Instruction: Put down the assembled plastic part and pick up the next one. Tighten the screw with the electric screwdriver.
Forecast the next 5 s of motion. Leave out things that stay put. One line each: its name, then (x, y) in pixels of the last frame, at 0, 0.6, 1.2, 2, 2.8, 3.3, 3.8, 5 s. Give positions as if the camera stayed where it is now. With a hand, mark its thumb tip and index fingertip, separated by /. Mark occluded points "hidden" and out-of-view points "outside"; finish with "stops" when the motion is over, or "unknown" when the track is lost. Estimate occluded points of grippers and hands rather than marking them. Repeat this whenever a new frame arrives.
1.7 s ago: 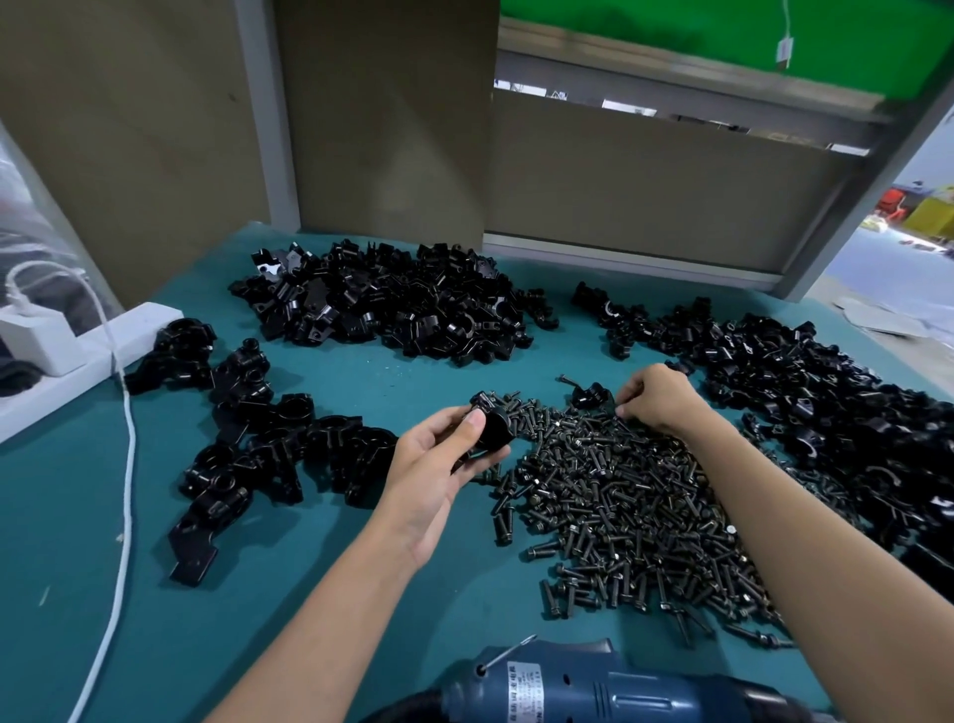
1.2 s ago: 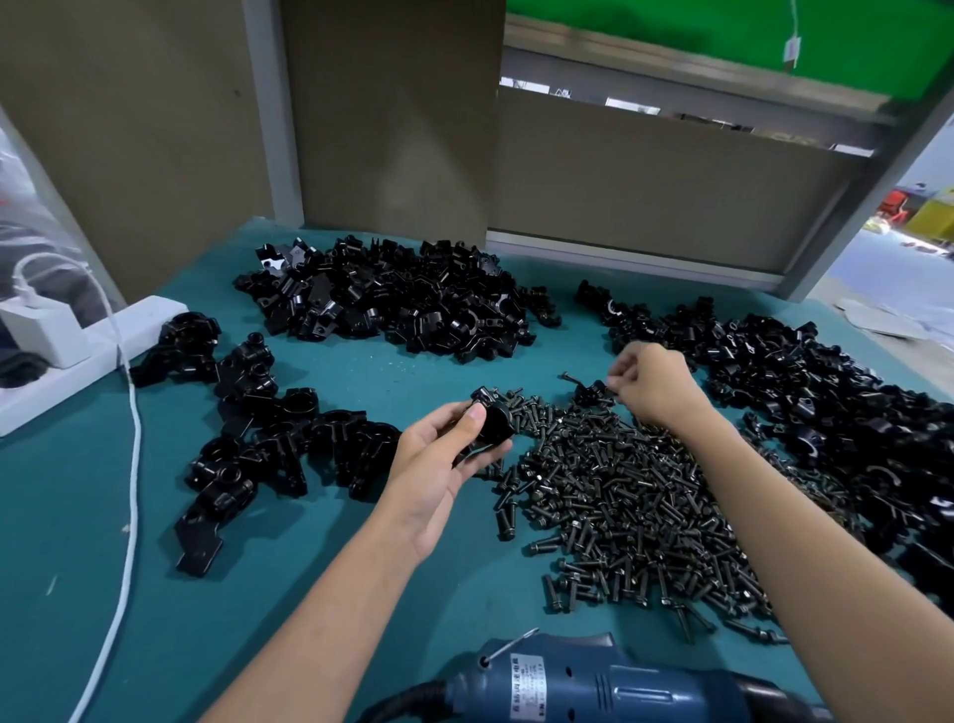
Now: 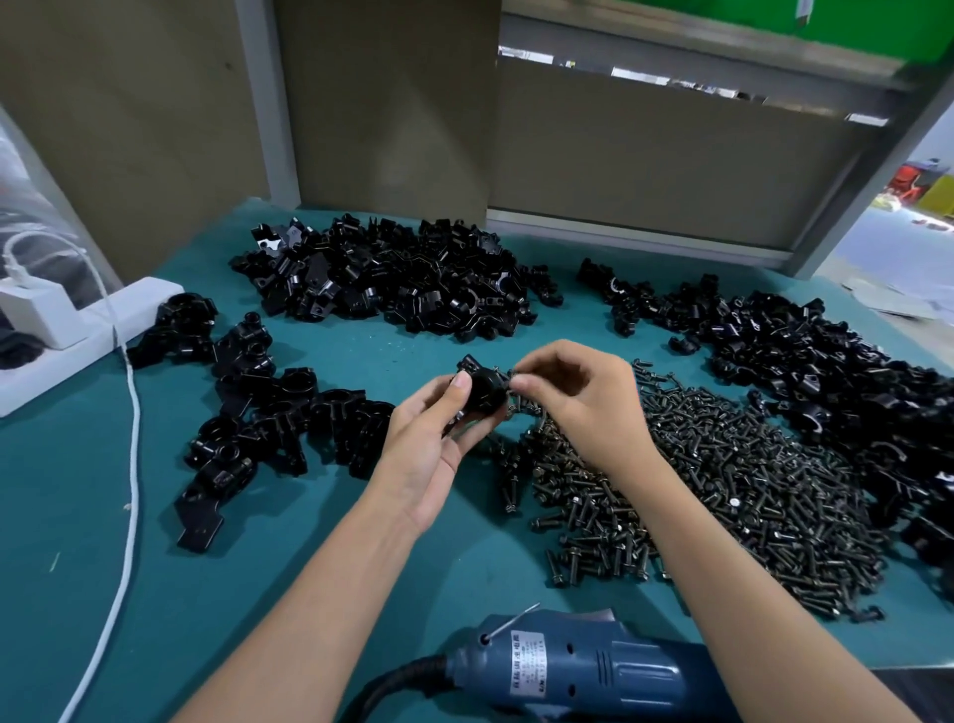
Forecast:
blue electric screwdriver: (629, 671) (629, 671) (629, 671) (629, 671) (629, 686) (698, 516) (756, 375) (710, 379)
black plastic clamp: (481, 388) (508, 399) (497, 398) (466, 387) (462, 393) (466, 400) (475, 414) (478, 436)
left hand: (464, 377)/(484, 378) (495, 391)/(508, 385) (489, 394)/(499, 384) (447, 373)/(467, 372) (455, 373)/(467, 375) (495, 406)/(481, 368) (503, 437)/(499, 394) (506, 464)/(511, 414)
right hand: (513, 377)/(518, 371) (501, 362)/(524, 366) (512, 355)/(507, 364) (500, 373)/(506, 368) outside/(555, 622) unknown

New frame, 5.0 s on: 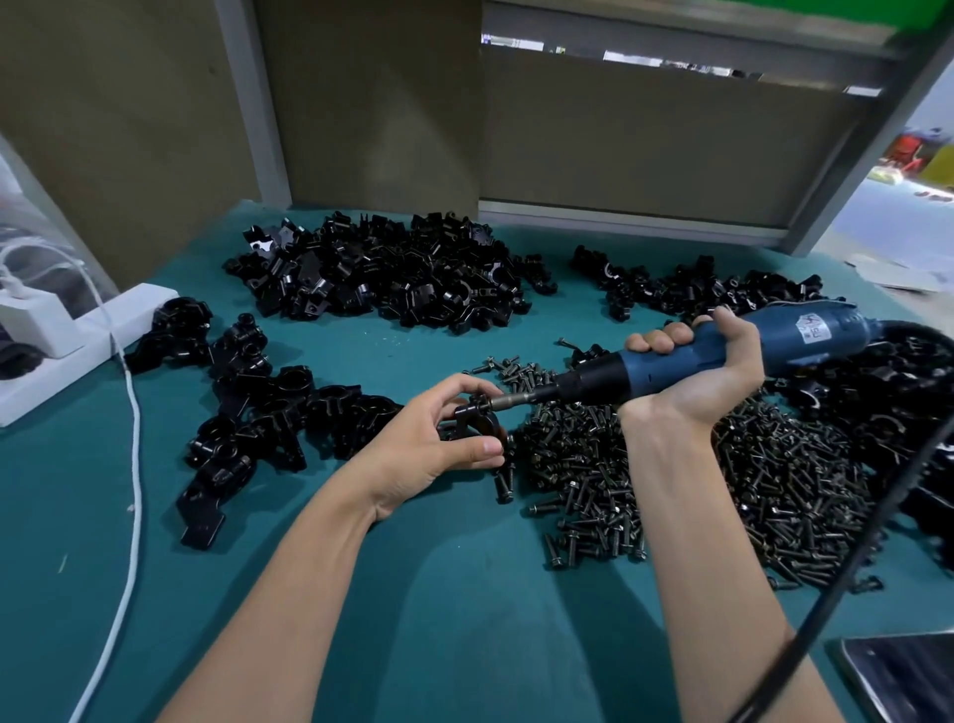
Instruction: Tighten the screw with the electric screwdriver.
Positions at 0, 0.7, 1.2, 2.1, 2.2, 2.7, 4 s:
blue electric screwdriver: (701, 358) (702, 357) (699, 359) (699, 358) (705, 353) (737, 355) (726, 366)
black plastic clamp: (473, 425) (473, 425) (475, 426) (474, 427) (478, 429) (462, 407) (470, 416)
right hand: (703, 308)/(691, 328) (696, 311)/(689, 330) (695, 313)/(685, 331) (697, 314)/(686, 330) (703, 314)/(691, 324) (757, 319)/(734, 313) (740, 326)/(718, 326)

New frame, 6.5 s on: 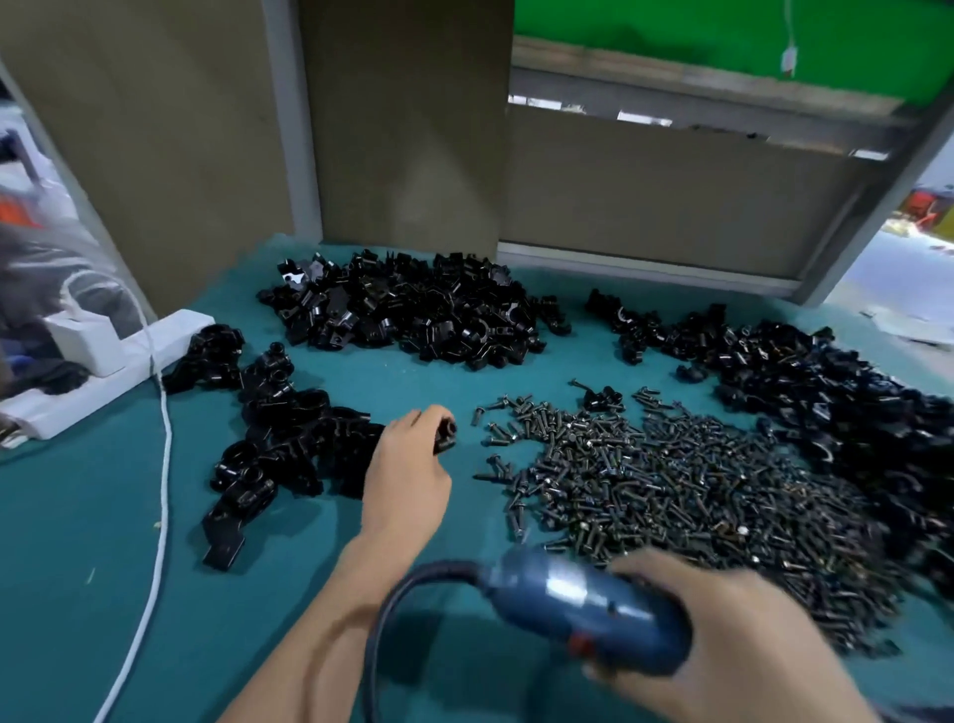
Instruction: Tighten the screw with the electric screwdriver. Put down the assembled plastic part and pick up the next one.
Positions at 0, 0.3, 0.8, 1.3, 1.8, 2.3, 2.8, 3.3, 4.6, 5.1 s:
blue electric screwdriver: (634, 623) (633, 657) (638, 667) stops
black plastic clamp: (440, 434) (428, 443) (412, 443) stops
black plastic clamp: hidden hidden (507, 353) (495, 349) (510, 447) (504, 440) (503, 438) (509, 442) (510, 434) (495, 423)
black plastic clamp half: hidden hidden hidden hidden hidden (654, 350) (589, 339) hidden hidden hidden
left hand: (423, 452)/(447, 425) (452, 431)/(431, 416) (493, 445)/(493, 425) (481, 424)/(475, 385) (553, 449)/(539, 419) (515, 449)/(531, 430) (509, 444)/(513, 427) (519, 449)/(519, 430) (521, 435)/(514, 419) (501, 418)/(500, 400)
right hand: (579, 679)/(575, 572) outside/(611, 636) (514, 368)/(503, 337) (484, 354)/(488, 340) (504, 405)/(484, 408) (635, 356)/(653, 342) (594, 347)/(587, 341) (765, 401)/(791, 385) (539, 426)/(555, 423) (512, 442)/(515, 411)

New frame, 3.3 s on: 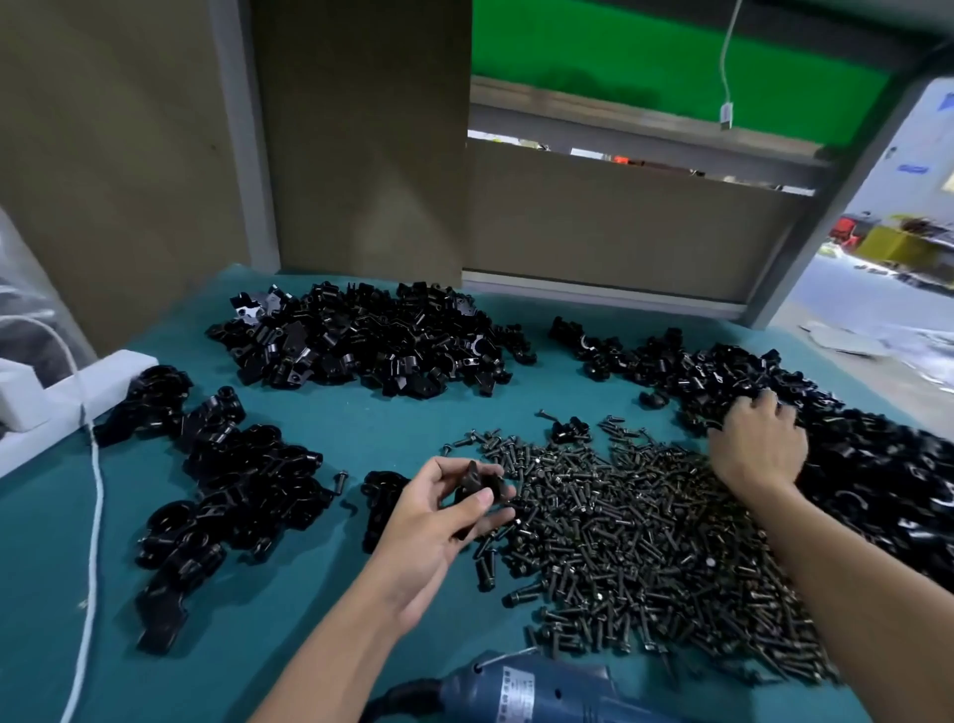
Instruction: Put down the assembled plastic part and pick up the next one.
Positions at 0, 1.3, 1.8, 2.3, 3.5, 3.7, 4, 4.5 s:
black plastic clamp: (477, 487) (477, 480) (461, 470) (403, 445) (436, 459) (426, 451) (423, 451) (430, 454)
black plastic clamp half: hidden (498, 464) (482, 463) (416, 440) (452, 459) (443, 449) (438, 448) (445, 453)
dark metal screw: hidden hidden hidden hidden (447, 436) (431, 425) stops
dark metal screw: hidden hidden hidden hidden hidden hidden (476, 464) (459, 444)
left hand: (487, 494)/(486, 474) (488, 483)/(481, 464) (467, 466)/(466, 444) (403, 434)/(400, 439) (444, 452)/(430, 450) (427, 443)/(421, 443) (423, 441)/(417, 441) (427, 446)/(422, 448)
right hand: (722, 429)/(745, 412) (507, 471)/(522, 468) (479, 489)/(482, 457) (546, 428)/(521, 423) (479, 439)/(431, 389) (518, 407)/(481, 379) (490, 462)/(468, 452) (461, 444)/(474, 435)

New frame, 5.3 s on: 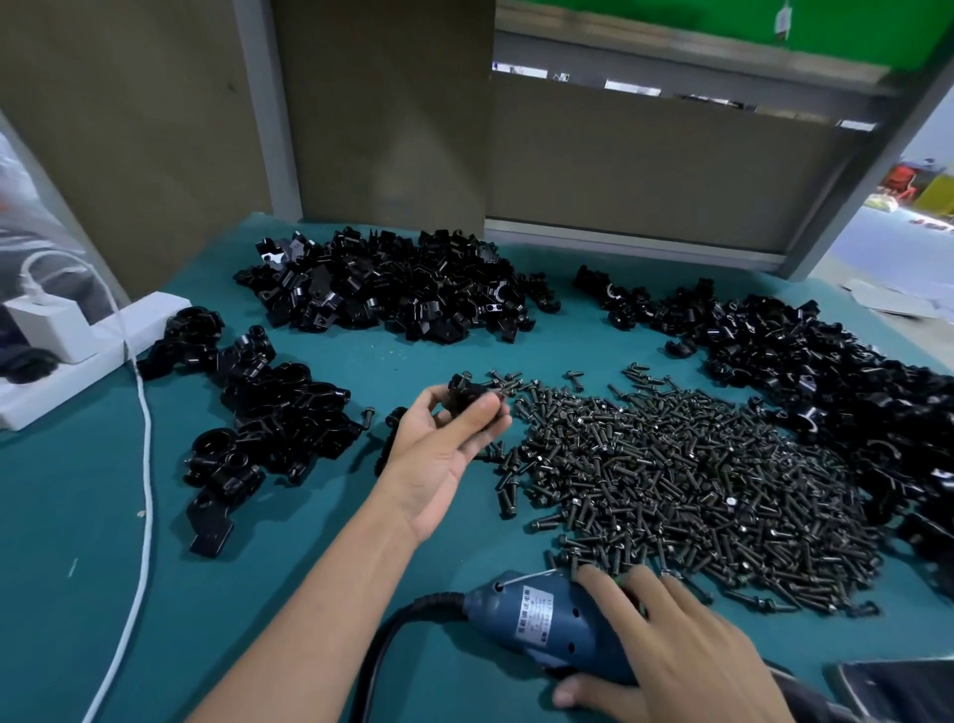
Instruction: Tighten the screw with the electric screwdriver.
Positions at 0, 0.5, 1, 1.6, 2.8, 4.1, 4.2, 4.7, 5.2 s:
blue electric screwdriver: (641, 651) (692, 507) (732, 395) (695, 387) (697, 414) (682, 421) (678, 422) (710, 409) (732, 411)
black plastic clamp: (468, 402) (466, 414) (467, 425) (473, 445) (483, 450) (468, 456) (466, 456) (484, 478) (484, 469)
left hand: (491, 402)/(477, 388) (517, 432)/(498, 383) (506, 451)/(499, 412) (510, 470)/(509, 423) (517, 485)/(518, 439) (509, 484)/(502, 440) (507, 485)/(498, 442) (517, 509)/(510, 460) (513, 501)/(515, 453)

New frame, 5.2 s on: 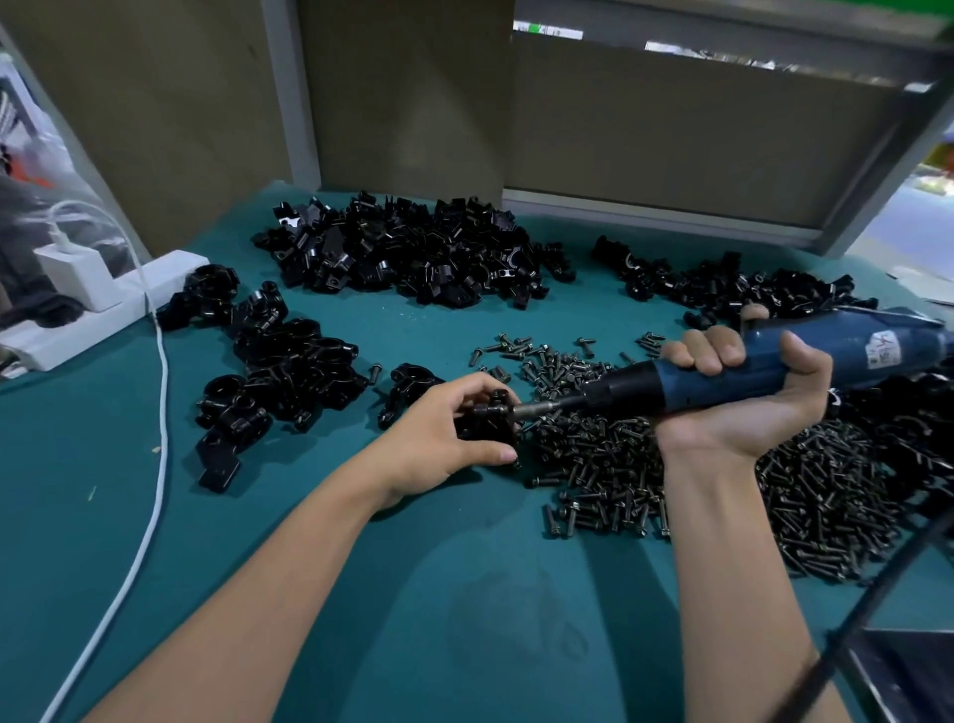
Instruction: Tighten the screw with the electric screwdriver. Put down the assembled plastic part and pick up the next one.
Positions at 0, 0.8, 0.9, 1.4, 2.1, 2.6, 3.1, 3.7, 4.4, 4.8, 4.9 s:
blue electric screwdriver: (742, 365) (724, 368) (722, 369) (722, 374) (721, 377) (717, 378) (720, 377) (721, 369) (818, 353) (636, 546) (630, 583)
black plastic clamp: (486, 422) (469, 405) (467, 406) (471, 409) (474, 409) (472, 409) (470, 407) (478, 418) (491, 466) (447, 396) (435, 386)
left hand: (514, 455)/(517, 407) (497, 443)/(501, 390) (499, 444)/(499, 390) (499, 448)/(500, 402) (506, 445)/(505, 395) (499, 455)/(503, 397) (501, 448)/(501, 393) (512, 458)/(508, 406) (510, 511)/(521, 456) (448, 412)/(477, 406) (462, 407)/(473, 392)
right hand: (773, 340)/(747, 319) (748, 337)/(727, 325) (747, 338)/(724, 328) (746, 340)/(722, 332) (744, 344)/(720, 335) (741, 343)/(718, 336) (746, 343)/(719, 334) (744, 337)/(716, 328) (823, 328)/(748, 299) (541, 613)/(567, 456) (550, 656)/(563, 450)

